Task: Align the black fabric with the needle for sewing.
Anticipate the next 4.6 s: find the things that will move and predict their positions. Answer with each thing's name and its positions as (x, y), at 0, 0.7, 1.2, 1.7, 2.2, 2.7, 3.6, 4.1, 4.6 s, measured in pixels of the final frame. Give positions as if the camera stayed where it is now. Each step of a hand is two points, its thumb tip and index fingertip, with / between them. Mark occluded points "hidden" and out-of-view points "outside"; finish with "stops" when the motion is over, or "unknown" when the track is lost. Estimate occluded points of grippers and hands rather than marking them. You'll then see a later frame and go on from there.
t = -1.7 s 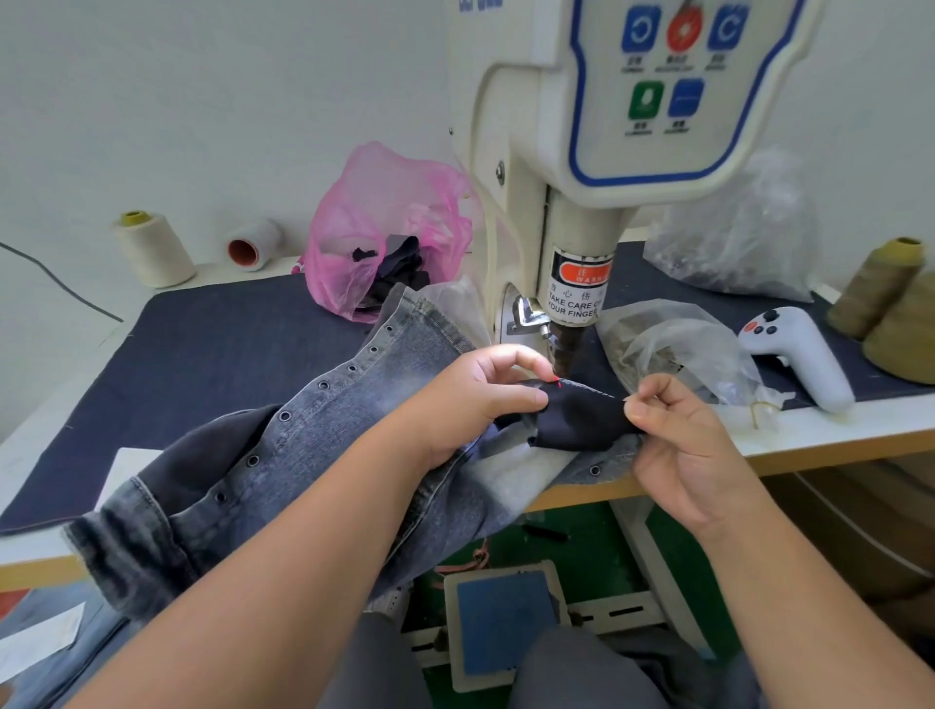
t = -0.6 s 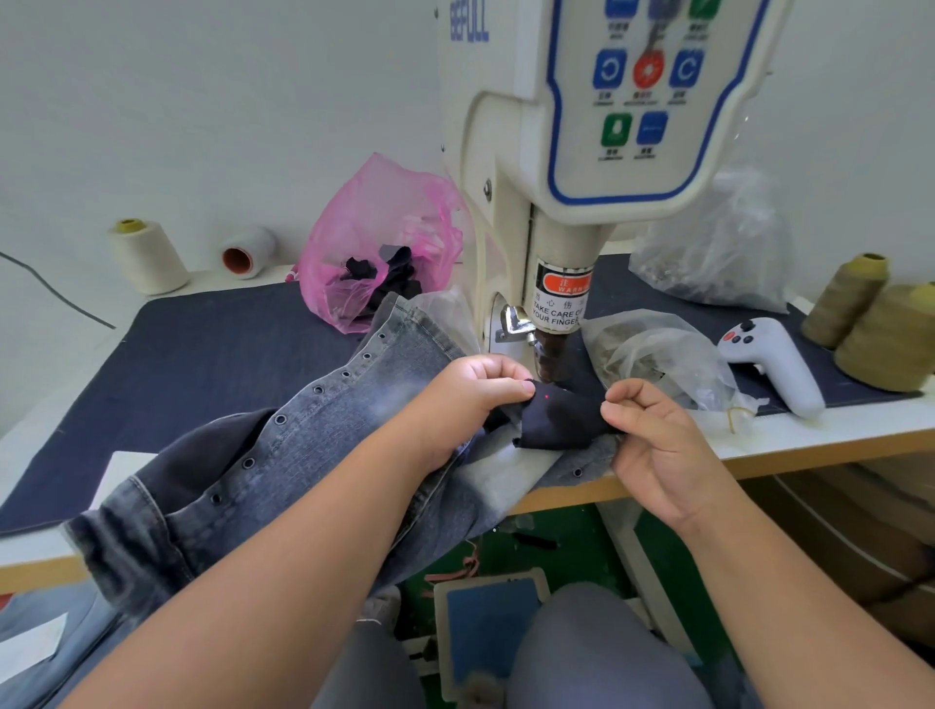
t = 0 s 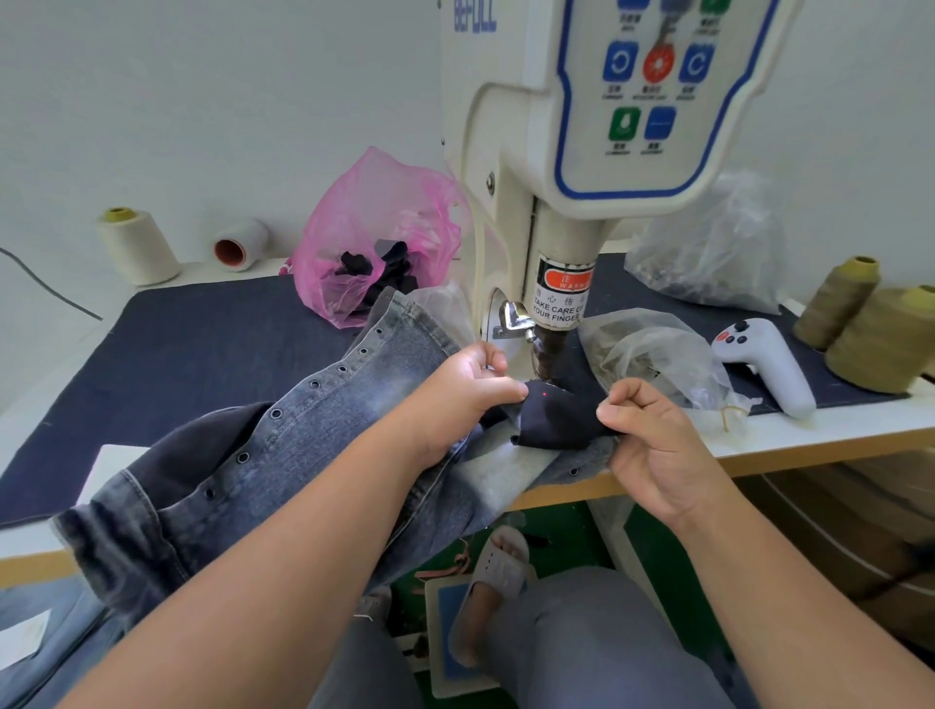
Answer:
left hand: (523, 389)/(503, 369) (524, 393)/(500, 367) (525, 393)/(499, 370) (524, 393)/(500, 369) (522, 393)/(498, 370) (520, 394)/(494, 369) (511, 395)/(491, 368) (522, 398)/(492, 371) (531, 414)/(495, 375)

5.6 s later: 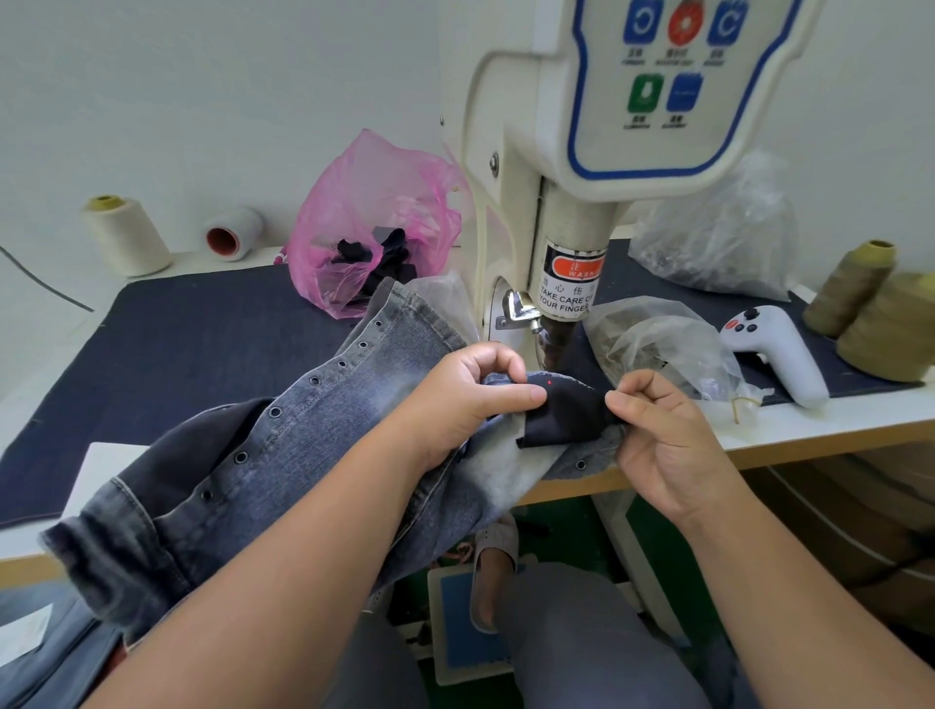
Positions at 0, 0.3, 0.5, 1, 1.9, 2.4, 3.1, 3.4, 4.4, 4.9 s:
left hand: (547, 405)/(524, 382) (533, 382)/(528, 388) (537, 381)/(528, 384) (530, 384)/(528, 384) (534, 387)/(527, 386) (524, 388)/(509, 372) (526, 393)/(514, 371) (525, 397)/(513, 372) (517, 408)/(529, 399) (543, 433)/(526, 387)
right hand: (605, 402)/(620, 392) (606, 402)/(619, 393) (605, 403)/(620, 392) (603, 400)/(617, 392) (607, 411)/(626, 396) (602, 409)/(617, 394) (604, 409)/(620, 395) (603, 408)/(618, 394) (582, 448)/(574, 423) (570, 413)/(559, 383)

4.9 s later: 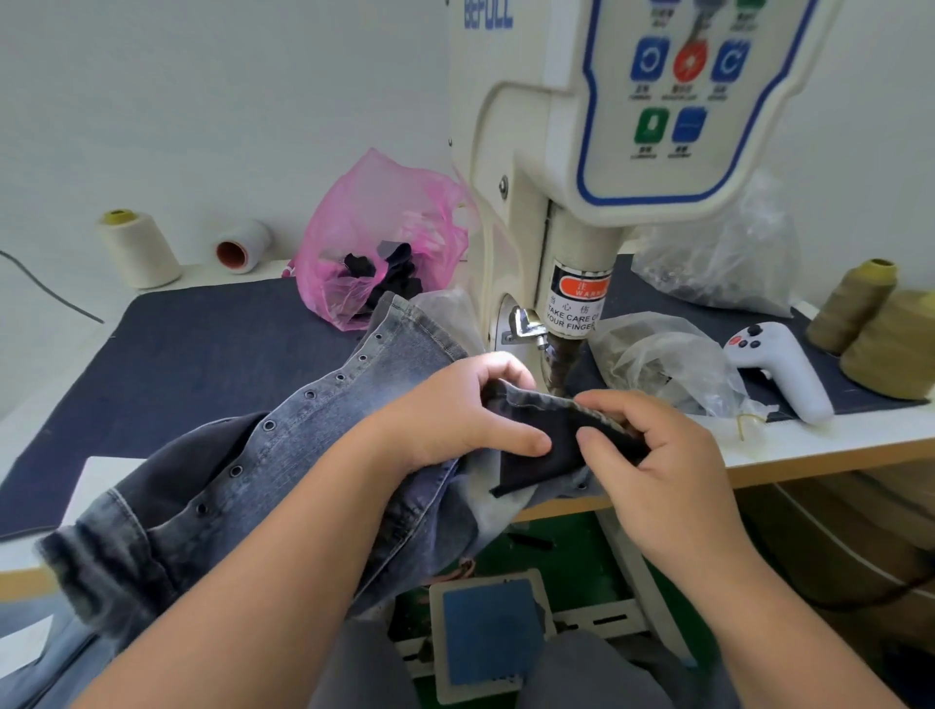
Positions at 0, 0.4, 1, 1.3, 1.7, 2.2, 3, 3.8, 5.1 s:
left hand: (550, 449)/(532, 403) (562, 446)/(533, 420) (516, 421)/(539, 411) (524, 403)/(536, 385) (529, 401)/(531, 402) (539, 399)/(509, 404) (523, 404)/(527, 417) stops
right hand: (576, 429)/(566, 400) (581, 437)/(574, 416) (573, 434)/(573, 403) (585, 420)/(575, 392) (604, 414)/(580, 396) (597, 409)/(586, 392) (603, 411)/(592, 397) stops

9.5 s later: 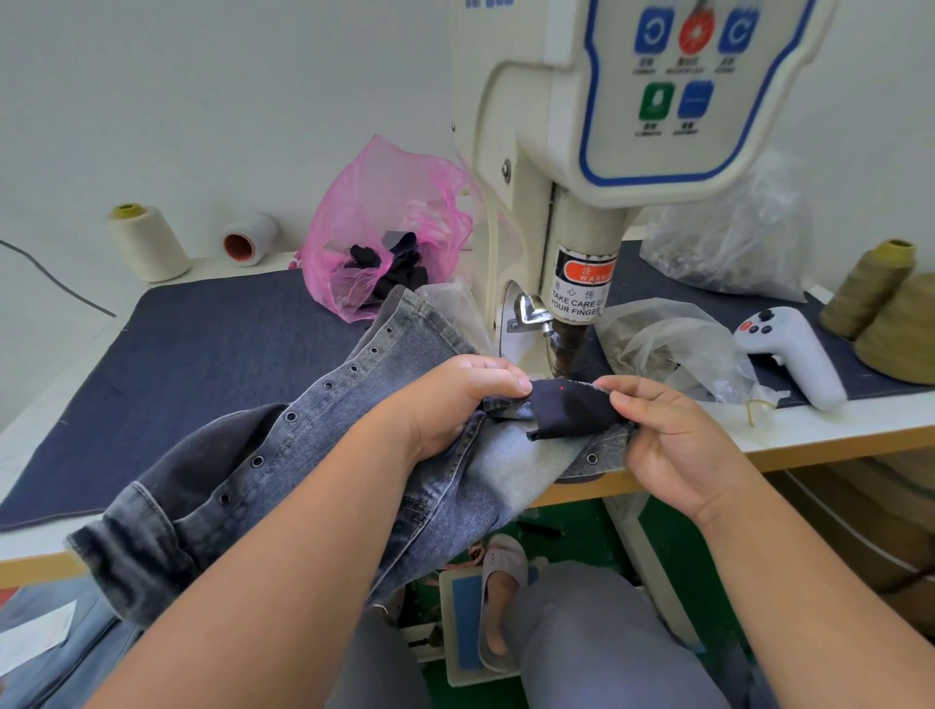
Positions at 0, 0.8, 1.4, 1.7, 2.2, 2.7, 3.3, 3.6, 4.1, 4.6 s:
left hand: (531, 393)/(534, 401) (529, 392)/(531, 398) (509, 389)/(511, 393) (500, 386)/(503, 393) (494, 375)/(484, 381) (486, 375)/(483, 384) (486, 369)/(480, 375) (483, 365)/(483, 367) (490, 374)/(481, 381) (488, 377)/(472, 382)
right hand: (608, 403)/(597, 388) (608, 403)/(597, 388) (618, 408)/(605, 388) (609, 409)/(604, 397) (604, 397)/(604, 387) (596, 403)/(605, 389) (591, 394)/(609, 380) (591, 392)/(606, 381) (604, 412)/(617, 401) (603, 411)/(621, 402)

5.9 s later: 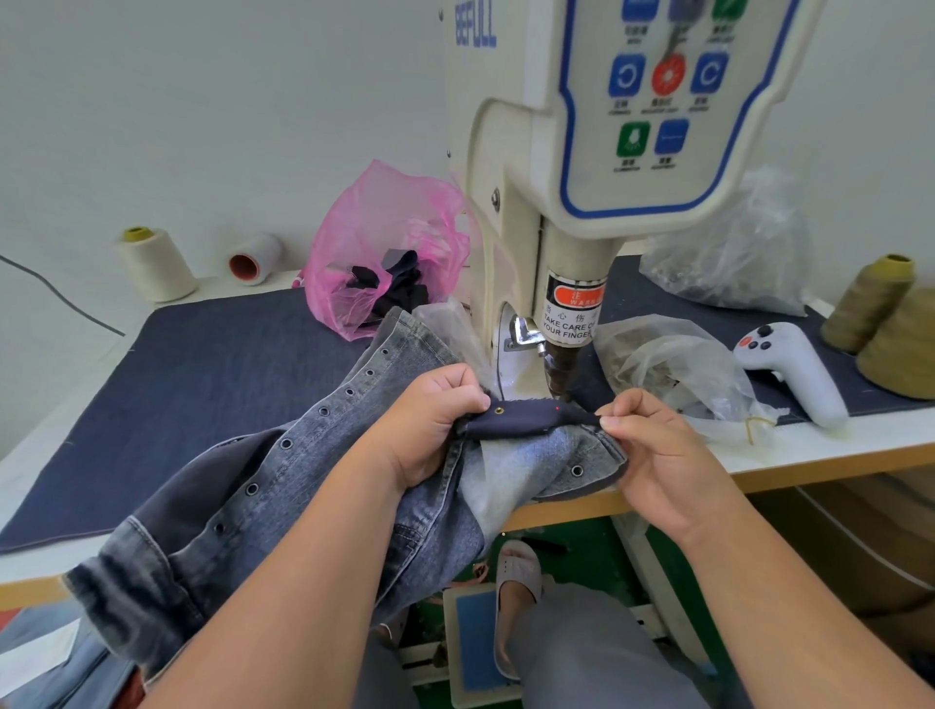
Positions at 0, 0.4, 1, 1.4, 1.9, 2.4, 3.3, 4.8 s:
denim garment with eyelets and black fabric trim: (339, 436) (339, 435) (339, 436) (339, 436) (340, 436) (337, 436) (310, 480) (269, 377)
left hand: (489, 408)/(464, 406) (487, 402)/(457, 400) (484, 411)/(458, 404) (484, 407)/(460, 405) (484, 404)/(457, 403) (479, 402)/(454, 400) (334, 362)/(322, 341) (404, 363)/(423, 349)
right hand: (600, 427)/(623, 418) (600, 428)/(621, 420) (600, 427)/(621, 419) (599, 427)/(620, 419) (599, 425)/(620, 420) (590, 444)/(612, 434) (366, 383)/(367, 355) (659, 387)/(650, 391)

